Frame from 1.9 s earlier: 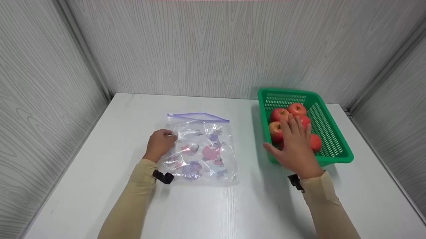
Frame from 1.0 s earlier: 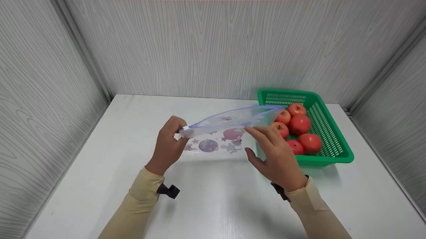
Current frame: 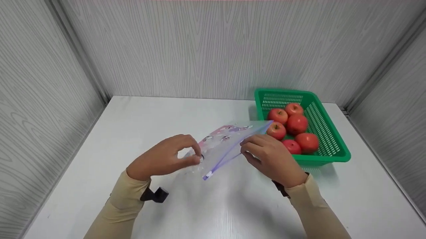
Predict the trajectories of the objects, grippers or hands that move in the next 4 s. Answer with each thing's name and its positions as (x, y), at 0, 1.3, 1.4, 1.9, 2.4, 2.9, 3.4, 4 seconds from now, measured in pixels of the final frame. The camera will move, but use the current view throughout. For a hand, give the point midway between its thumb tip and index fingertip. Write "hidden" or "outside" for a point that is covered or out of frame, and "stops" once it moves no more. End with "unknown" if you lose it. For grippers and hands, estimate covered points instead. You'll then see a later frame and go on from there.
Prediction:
clear zip bag with purple seal: (226, 145) (211, 141) (210, 137) (221, 143) (211, 149) (220, 153) (220, 147) (214, 152)
left hand: (199, 157) (191, 114) (184, 112) (198, 129) (194, 120) (209, 136) (200, 125) (198, 133)
right hand: (238, 152) (234, 159) (234, 159) (238, 155) (235, 166) (235, 165) (238, 162) (234, 164)

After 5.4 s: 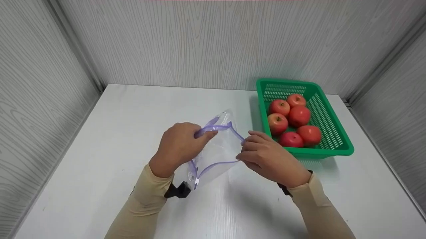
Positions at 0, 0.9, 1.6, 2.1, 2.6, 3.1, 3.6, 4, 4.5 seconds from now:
clear zip bag with purple seal: (214, 149) (229, 138) (235, 147) (231, 144) (222, 148) (211, 140) (210, 138) (209, 134) (207, 132)
red apple: (291, 140) (291, 140) (291, 140) (291, 140) (291, 140) (291, 140) (287, 139) (287, 138) (289, 120)
left hand: (203, 135) (221, 138) (222, 136) (217, 124) (211, 128) (195, 116) (193, 114) (193, 112) (183, 106)
right hand: (237, 158) (226, 163) (230, 173) (228, 169) (225, 167) (284, 126) (283, 138) (283, 137) (283, 114)

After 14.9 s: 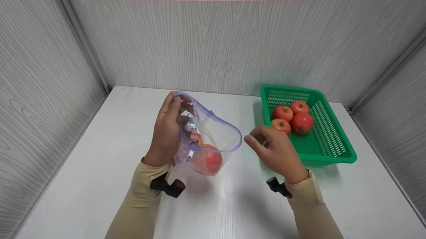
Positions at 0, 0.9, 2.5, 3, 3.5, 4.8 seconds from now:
clear zip bag with purple seal: (206, 137) (218, 147) (215, 156) (215, 156) (215, 156) hidden
red apple: (195, 141) (216, 145) (208, 153) (207, 153) (208, 153) hidden
red apple: (208, 160) (207, 171) (198, 183) (199, 182) (199, 183) hidden
red and yellow apple: (281, 127) (281, 127) (278, 127) (280, 132) (282, 136) hidden
left hand: (183, 96) (188, 107) (201, 116) stops
right hand: (243, 133) (260, 132) (272, 129) unknown

